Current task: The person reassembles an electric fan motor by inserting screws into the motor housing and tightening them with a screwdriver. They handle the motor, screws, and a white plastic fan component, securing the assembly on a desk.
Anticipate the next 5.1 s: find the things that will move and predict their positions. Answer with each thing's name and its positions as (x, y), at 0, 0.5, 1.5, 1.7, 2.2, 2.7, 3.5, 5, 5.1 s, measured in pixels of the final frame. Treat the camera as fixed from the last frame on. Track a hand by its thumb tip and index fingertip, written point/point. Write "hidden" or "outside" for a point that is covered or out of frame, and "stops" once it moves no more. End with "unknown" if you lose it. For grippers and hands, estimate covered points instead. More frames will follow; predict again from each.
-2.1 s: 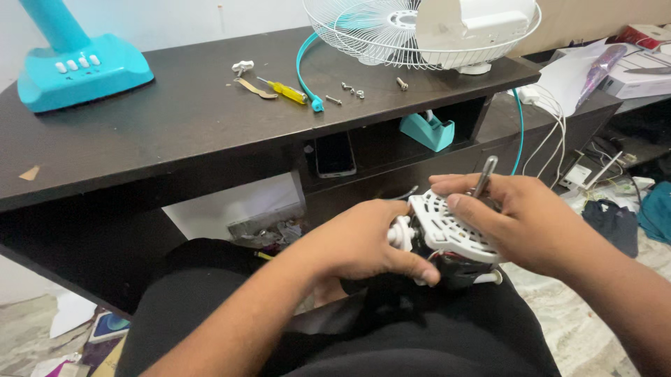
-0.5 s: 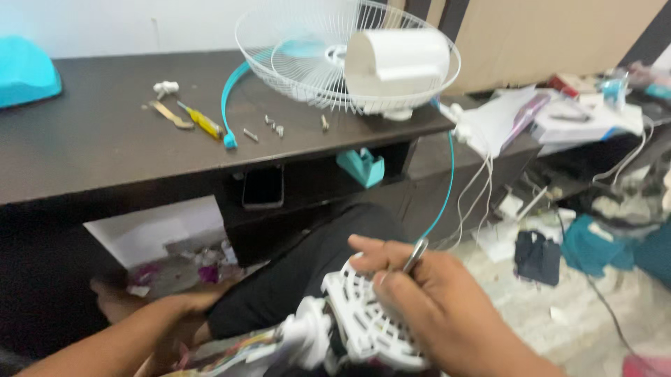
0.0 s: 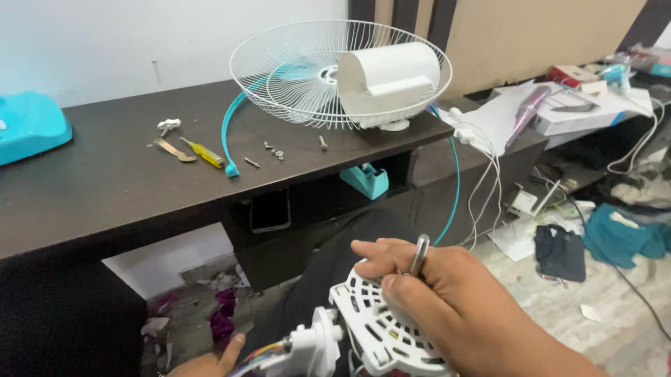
fan motor with white slotted cover: (390, 327) (386, 332) (379, 331) (381, 332) (386, 311) (379, 330) (378, 320) stops
left hand: (239, 375)/(229, 367) (251, 211)/(252, 238) outside/(352, 348) outside/(350, 342) outside/(364, 310) (334, 307)/(365, 344) (331, 358)/(330, 307) (312, 350)/(322, 312) (314, 318)/(314, 290)
right hand: (403, 284)/(375, 281) (389, 295)/(370, 289) (369, 308)/(377, 280) (385, 374)/(382, 276) (379, 363)/(400, 271) outside/(390, 291) (399, 306)/(407, 283) (406, 287)/(413, 282) (404, 288)/(413, 283)

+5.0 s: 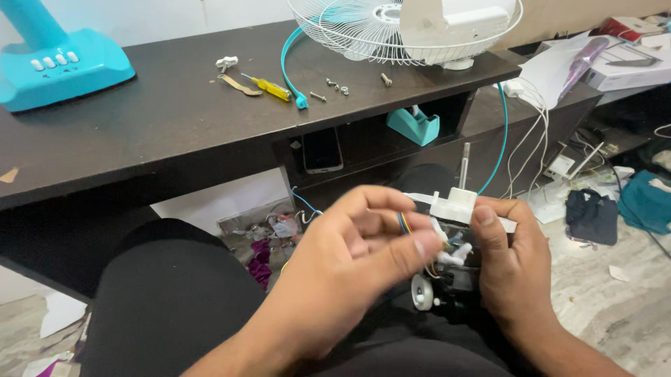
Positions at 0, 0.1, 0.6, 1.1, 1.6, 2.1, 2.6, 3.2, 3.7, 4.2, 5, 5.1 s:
fan motor with white slotted cover: (459, 243) (458, 241) (444, 243) (443, 239) (444, 236) (446, 237) (447, 246) (446, 264) (440, 272) (445, 275) (436, 268) (437, 270)
left hand: (428, 243)/(419, 220) (415, 223)/(400, 206) (450, 289)/(443, 313) (367, 281)/(386, 297) (249, 249)/(254, 273) (342, 268)/(366, 203) (376, 217)/(369, 189) (402, 227)/(424, 269) (409, 240)/(423, 274) (406, 237)/(421, 269) (405, 238)/(419, 276) (405, 239)/(419, 275)
right hand: (482, 211)/(479, 212) (480, 212)/(480, 213) (447, 216)/(469, 211) (439, 218)/(463, 210) (461, 207)/(471, 218) (467, 210)/(475, 218) (449, 257)/(477, 223) (426, 323)/(471, 250) (437, 341)/(473, 265) (432, 354)/(468, 234) (431, 334)/(450, 227) (433, 339)/(450, 230)

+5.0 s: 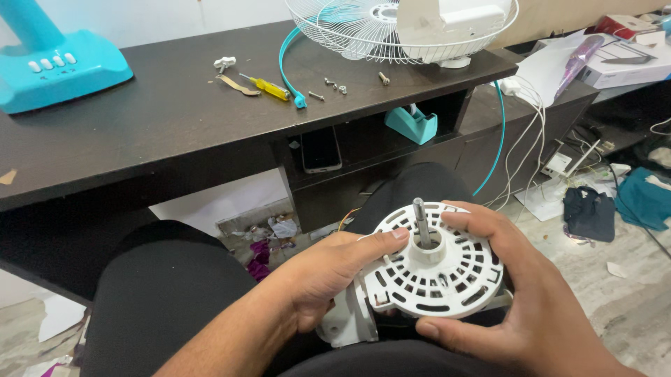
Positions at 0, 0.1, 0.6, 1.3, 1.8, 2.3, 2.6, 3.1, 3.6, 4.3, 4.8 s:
fan motor with white slotted cover: (432, 262) (433, 264) (433, 270) (431, 273) (436, 284) (441, 293) stops
left hand: (400, 232)/(415, 271) (400, 233)/(415, 270) (400, 235)/(411, 270) (403, 243)/(416, 273) (410, 252)/(419, 277) (419, 259)/(426, 282) (419, 258)/(428, 280) (419, 260)/(429, 280) (418, 258)/(429, 281) (415, 275)/(426, 285) (414, 253)/(424, 285)
right hand: (428, 328)/(446, 220) (430, 332)/(445, 224) (435, 345)/(442, 239) (441, 349)/(444, 245) (458, 334)/(473, 217) (470, 283)/(460, 244) (471, 280)/(460, 246) (475, 282)/(467, 249) stops

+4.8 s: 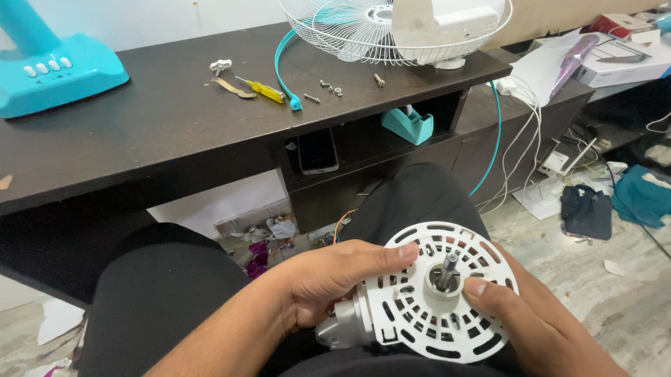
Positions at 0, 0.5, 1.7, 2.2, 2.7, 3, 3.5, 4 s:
left hand: (410, 253)/(422, 285) (419, 266)/(429, 286) (426, 265)/(432, 279) (433, 260)/(443, 279) (431, 262)/(439, 278) (430, 260)/(438, 274) (428, 258)/(437, 274) (422, 259)/(432, 270)
right hand: (473, 282)/(464, 251) (478, 285)/(470, 252) (483, 289)/(469, 253) (491, 287)/(481, 253) (486, 287)/(475, 256) (486, 285)/(473, 256) (482, 281)/(472, 251) (531, 176)/(510, 161)

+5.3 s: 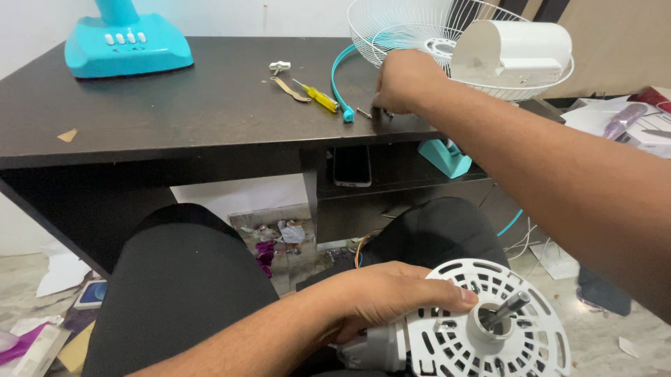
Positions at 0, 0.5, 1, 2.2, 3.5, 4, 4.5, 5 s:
small metal screw: (376, 111) hidden hidden (522, 323) stops
left hand: (467, 300)/(465, 311) (471, 299)/(467, 307) (470, 298)/(474, 312) (476, 300)/(473, 320) stops
right hand: (384, 103)/(383, 97) (372, 74)/(377, 71) (531, 199)/(529, 206) (539, 340)/(532, 322) (544, 341)/(537, 321) (542, 338)/(535, 323) (538, 337)/(537, 326) (541, 342)/(533, 327)

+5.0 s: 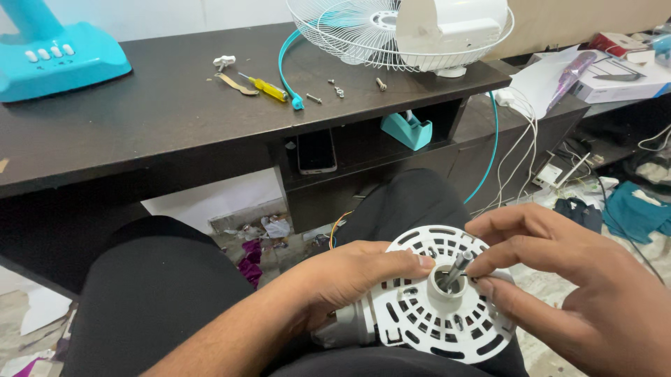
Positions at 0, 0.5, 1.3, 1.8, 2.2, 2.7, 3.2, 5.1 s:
fan motor with white slotted cover: (445, 293) (444, 293) (446, 293) (448, 296) (446, 292) (444, 292) (443, 292) (437, 281)
left hand: (425, 259)/(429, 280) (422, 259)/(429, 281) (426, 259)/(432, 281) (427, 262)/(429, 284) (425, 258)/(429, 281) (424, 258)/(426, 281) (423, 258)/(425, 281) (412, 257)/(392, 298)
right hand: (489, 292)/(482, 279) (486, 287)/(482, 273) (490, 289)/(487, 274) (492, 295)/(494, 279) stops

